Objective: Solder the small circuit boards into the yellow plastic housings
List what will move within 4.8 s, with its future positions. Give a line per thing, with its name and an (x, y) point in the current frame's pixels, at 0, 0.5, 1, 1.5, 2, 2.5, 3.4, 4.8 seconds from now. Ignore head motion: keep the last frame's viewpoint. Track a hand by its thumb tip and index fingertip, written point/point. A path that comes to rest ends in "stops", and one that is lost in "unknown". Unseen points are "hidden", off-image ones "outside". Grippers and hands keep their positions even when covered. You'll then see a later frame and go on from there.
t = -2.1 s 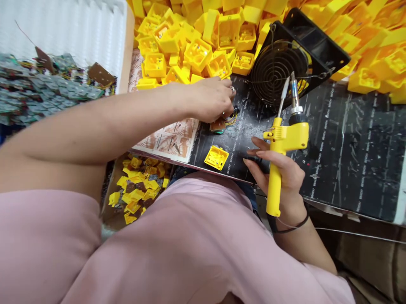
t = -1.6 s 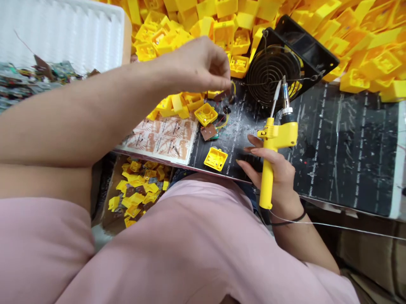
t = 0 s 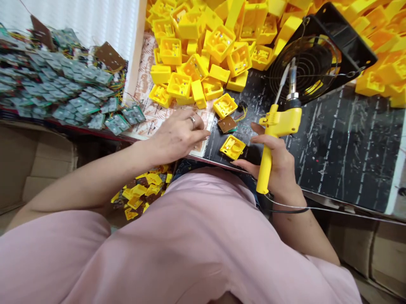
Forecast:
yellow soldering gun: (279, 127) (298, 143) (271, 176) (257, 179) (269, 175) (282, 171) (281, 169) (275, 169)
yellow plastic housing: (232, 148) (227, 146) stops
left hand: (202, 134)/(206, 135) (210, 140)/(209, 144) (216, 141)/(213, 145) (217, 140)/(212, 145) (217, 141)/(212, 146) (216, 142)/(211, 143) (216, 135)/(214, 138) (223, 135)/(218, 139)
right hand: (232, 165)/(248, 142) (284, 177)/(282, 151) (267, 184)/(286, 171) (259, 186)/(266, 193) unknown

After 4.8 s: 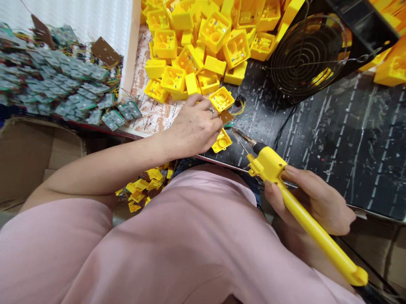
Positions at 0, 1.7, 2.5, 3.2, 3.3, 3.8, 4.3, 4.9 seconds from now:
yellow soldering gun: (270, 167) (273, 169) (291, 164) (311, 158) (308, 158) (340, 154) (304, 141) (253, 114)
yellow plastic housing: (221, 100) (221, 100) (221, 100) (221, 100) (225, 103) (229, 153) (230, 154) (226, 141)
small wired circuit board: (226, 118) (226, 118) (226, 118) (226, 118) (226, 118) (220, 123) (213, 127) (200, 131)
left hand: (218, 131)/(214, 135) (216, 129)/(211, 133) (212, 137)/(223, 125) (207, 138)/(207, 122) (228, 114)/(230, 104) (230, 145)/(246, 134) (217, 95)/(212, 99) (178, 104)/(182, 103)
right hand: (266, 180)/(282, 167) (270, 179)/(290, 163) unknown

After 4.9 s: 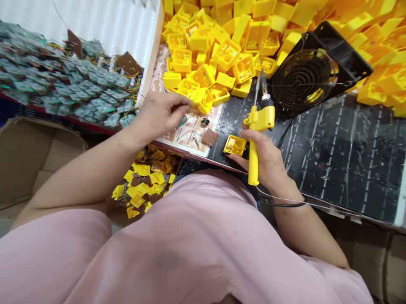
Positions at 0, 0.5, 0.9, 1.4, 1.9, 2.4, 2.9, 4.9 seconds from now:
yellow soldering gun: (259, 123) (264, 125) (249, 115) (250, 116) (265, 131) (273, 142) (282, 179) hidden
small wired circuit board: (209, 137) (215, 136) (222, 135) (221, 133) (206, 150) hidden hidden hidden
left hand: (191, 112)/(194, 111) (210, 138)/(215, 135) (199, 117)/(205, 114) (222, 119)/(225, 121) (219, 136)/(222, 138) (217, 141)/(214, 143) (217, 145)/(215, 147) (218, 143)/(214, 143)
right hand: (230, 156)/(239, 136) (228, 159)/(242, 134) (221, 140)/(229, 125) (220, 140)/(233, 125) (232, 161)/(245, 138) (245, 157)/(250, 149) (282, 191)/(304, 169) unknown

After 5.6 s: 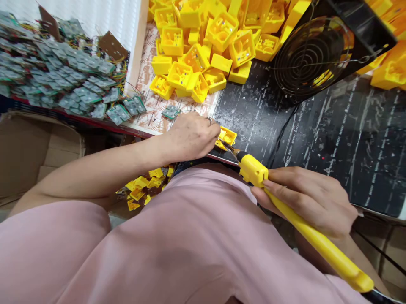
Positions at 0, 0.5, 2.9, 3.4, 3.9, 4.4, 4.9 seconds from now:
yellow soldering gun: (255, 172) hidden hidden (251, 86) (271, 111) (300, 146) (278, 150)
yellow plastic housing: hidden hidden (229, 115) (228, 115) (228, 124) stops
left hand: (215, 134)/(209, 135) (216, 130)/(215, 132) (181, 114)/(186, 108) (193, 114)/(197, 116) (212, 113)/(215, 115) (212, 121)/(213, 124) (215, 122)/(213, 126)

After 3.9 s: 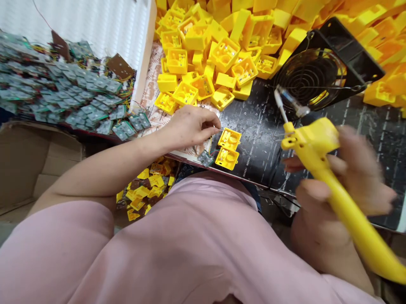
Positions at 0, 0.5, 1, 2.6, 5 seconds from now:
yellow soldering gun: (272, 130) (300, 165) (279, 168) (272, 168) hidden
left hand: (214, 128)/(217, 129) (214, 136)/(215, 138) (218, 136)/(215, 139) (218, 134)/(212, 139) (219, 131)/(216, 131)

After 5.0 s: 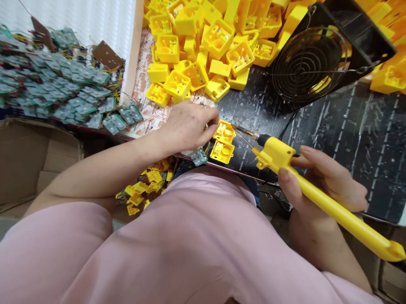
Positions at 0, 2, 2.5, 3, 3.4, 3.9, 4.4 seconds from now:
yellow soldering gun: hidden hidden hidden (334, 157) (314, 137) (253, 88) (291, 125)
yellow plastic housing: (224, 132) (147, 167) hidden hidden hidden hidden hidden
yellow plastic housing: hidden hidden hidden (210, 106) (227, 137) (209, 138) (209, 138)
yellow plastic housing: hidden hidden hidden hidden (213, 109) (208, 91) (188, 127)
yellow plastic housing: hidden hidden hidden (230, 97) (241, 113) (237, 114) (248, 146)
yellow plastic housing: hidden hidden hidden hidden hidden (221, 109) (205, 93)
left hand: (214, 123)/(212, 124) (155, 185)/(167, 166) (172, 179)/(175, 179) (209, 121)/(208, 86) (218, 142)/(241, 126) (218, 120)/(219, 101) (197, 132)/(194, 113)

